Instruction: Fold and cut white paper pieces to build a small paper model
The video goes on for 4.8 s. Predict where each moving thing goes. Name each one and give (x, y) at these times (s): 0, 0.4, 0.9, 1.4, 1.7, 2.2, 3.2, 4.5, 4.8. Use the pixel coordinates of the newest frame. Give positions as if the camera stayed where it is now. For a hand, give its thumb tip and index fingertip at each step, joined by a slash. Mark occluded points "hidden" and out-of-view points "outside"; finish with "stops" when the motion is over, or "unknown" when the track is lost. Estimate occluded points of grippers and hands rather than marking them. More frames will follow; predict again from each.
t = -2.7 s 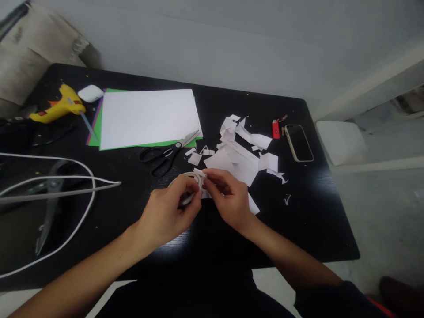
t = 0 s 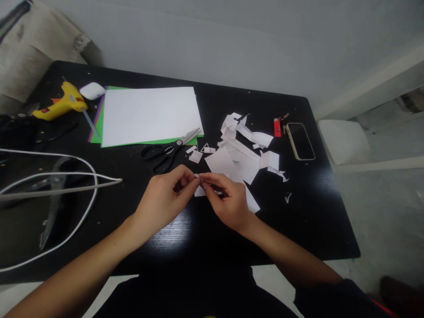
thin white tape roll: hidden hidden (186, 186) (186, 185) (185, 183) (182, 178) (182, 174) (188, 175) (193, 174)
small folded white paper piece: (198, 178) (200, 178) (200, 177) (200, 177) (200, 177) (202, 177) (201, 177) (210, 174) (210, 174)
left hand: (200, 180)/(195, 184) (196, 181)/(196, 180) (195, 182)/(195, 180) (195, 181)/(194, 179) (196, 182)/(196, 180) (197, 182)/(198, 179) (196, 179)/(196, 174) (165, 154)/(167, 151) (165, 159)/(161, 150)
right hand: (203, 184)/(197, 176) (205, 182)/(201, 176) (206, 180)/(201, 176) (205, 181)/(203, 177) (203, 182)/(202, 179) (205, 180)/(203, 175) (207, 179)/(204, 175) (205, 177)/(206, 173) (212, 174)/(209, 173)

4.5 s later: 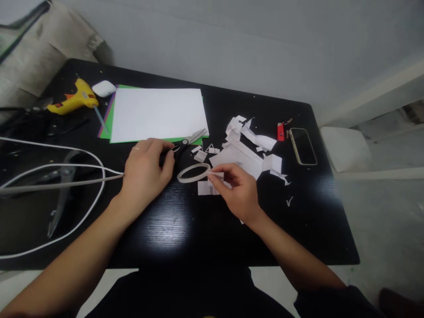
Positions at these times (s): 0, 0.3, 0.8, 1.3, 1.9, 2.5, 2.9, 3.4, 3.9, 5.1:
black-handled scissors: (181, 146) (180, 146) (176, 149) (176, 148) (182, 143) (176, 144) (170, 140) (178, 145) (216, 195) (187, 139)
thin white tape roll: (194, 173) (198, 172) (203, 173) (206, 171) (210, 174) (205, 183) (212, 177) (207, 182) (216, 172) (201, 171)
small folded white paper piece: (215, 173) (215, 173) (217, 169) (221, 166) (225, 164) (217, 166) (220, 167) (214, 164) (216, 160) (225, 169)
left hand: (172, 152)/(174, 149) (171, 158)/(166, 149) (171, 160)/(166, 154) (171, 161)/(158, 155) (204, 171)/(195, 165) (200, 177)/(195, 167) (202, 176)/(194, 166) (206, 187)/(195, 172) (197, 204)/(201, 196) (190, 166)/(180, 172)
right hand: (210, 176)/(212, 172) (217, 173)/(214, 172) (221, 171)/(219, 173) (220, 167)/(226, 166) (223, 165)/(228, 160) (215, 169)/(217, 166) (207, 176)/(212, 167) (218, 169)/(213, 164) (221, 167)/(221, 158) (223, 178)/(225, 164)

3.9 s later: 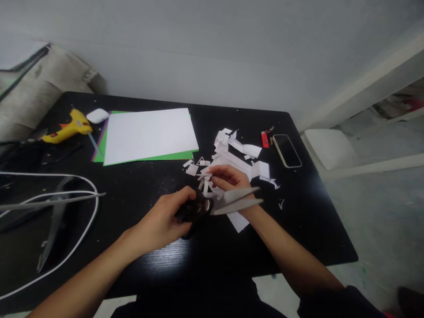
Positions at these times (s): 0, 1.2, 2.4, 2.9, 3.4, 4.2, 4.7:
black-handled scissors: (209, 207) (172, 157) (177, 230) (178, 230) (177, 228) (177, 230) (160, 196)
thin white tape roll: (206, 185) (192, 185) (188, 187) (188, 189) (189, 191) (190, 197) (190, 197)
small folded white paper piece: (206, 173) (215, 180) (212, 188) (213, 188) (213, 188) (215, 189) (218, 186)
left hand: (192, 218)/(194, 209) (180, 181)/(172, 187) (180, 264)/(170, 278) (181, 263)/(170, 277) (180, 265)/(169, 278) (177, 268)/(165, 276) (163, 220)/(158, 219)
right hand: (211, 179)/(210, 171) (213, 190)/(215, 175) (209, 194)/(212, 189) (209, 194)/(212, 188) (209, 194)/(212, 189) (211, 195)/(215, 189) (213, 194)/(214, 188)

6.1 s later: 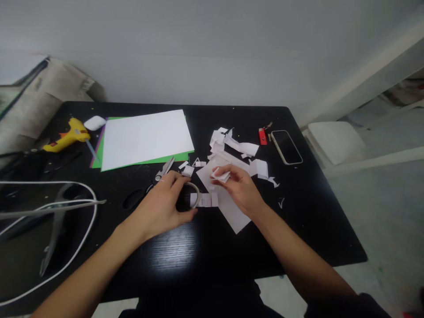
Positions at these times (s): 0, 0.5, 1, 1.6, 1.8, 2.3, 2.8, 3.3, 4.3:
thin white tape roll: (186, 196) (177, 193) (180, 188) (180, 185) (179, 184) (179, 185) (175, 185) (174, 184) hidden
small folded white paper piece: (221, 175) (206, 178) (204, 180) (204, 180) (205, 178) (203, 185) (198, 187) (198, 185) (196, 189)
left hand: (193, 206)/(192, 181) (192, 203)/(180, 180) (181, 185)/(183, 191) (190, 195)/(193, 192) (191, 195)/(191, 191) (191, 196)/(192, 194) (189, 192)/(191, 188) (187, 192)/(188, 191) (190, 193)/(191, 194)
right hand: (215, 177)/(217, 176) (210, 182)/(205, 175) (202, 187)/(205, 179) (207, 183)/(202, 182) (208, 182)/(202, 182) (201, 189)/(197, 188) (201, 192)/(197, 194) (201, 190)/(198, 191) (198, 194)/(191, 184)

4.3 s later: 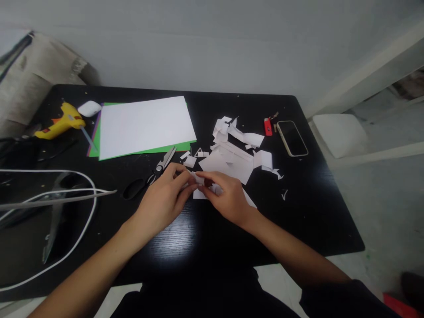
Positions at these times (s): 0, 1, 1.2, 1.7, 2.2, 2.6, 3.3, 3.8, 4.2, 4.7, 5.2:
small folded white paper piece: (199, 179) (198, 180) (197, 180) (197, 179) (197, 178) (199, 177) (200, 178) (206, 178) (207, 183) (210, 179) (210, 182)
left hand: (193, 184)/(193, 185) (193, 184)/(194, 185) (192, 184)/(193, 184) (193, 182)/(192, 183) (194, 182)/(192, 180) (192, 182)/(195, 179) (192, 183)/(192, 173) (193, 186)/(196, 176) (195, 190)/(192, 160) (195, 196)/(195, 160) (196, 195)/(198, 165)
right hand: (200, 185)/(194, 175) (199, 186)/(191, 177) (198, 186)/(192, 177) (203, 185)/(192, 178) (205, 183)/(194, 178) (206, 182)/(197, 174) (200, 184)/(198, 174) (205, 182)/(201, 178) (211, 182)/(203, 182) (204, 181)/(203, 177) (206, 182)/(203, 179)

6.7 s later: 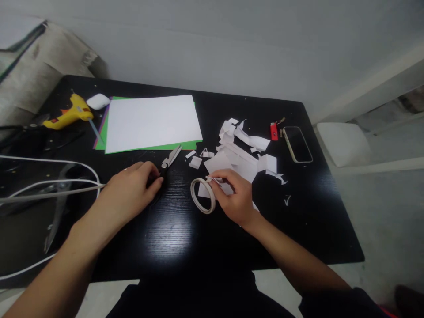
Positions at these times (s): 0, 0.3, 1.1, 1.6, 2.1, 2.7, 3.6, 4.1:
black-handled scissors: (163, 167) (161, 171) (168, 216) (181, 247) (184, 234) (184, 233) (182, 233) (162, 212)
thin white tape roll: (203, 196) (203, 191) (196, 189) (198, 187) (197, 185) (196, 184) (198, 186) (198, 187)
left hand: (161, 178)/(157, 178) (155, 188)/(146, 183) (158, 246)/(172, 232) (190, 274)/(181, 266) (191, 255)/(182, 254) (193, 254)/(183, 254) (189, 259)/(180, 255) (172, 226)/(166, 230)
right hand: (212, 180)/(209, 180) (215, 181)/(212, 180) (212, 191)/(216, 182) (212, 184)/(215, 170) (212, 185)/(215, 171) (212, 185)/(215, 171) (212, 185)/(215, 171) (216, 186)/(217, 169)

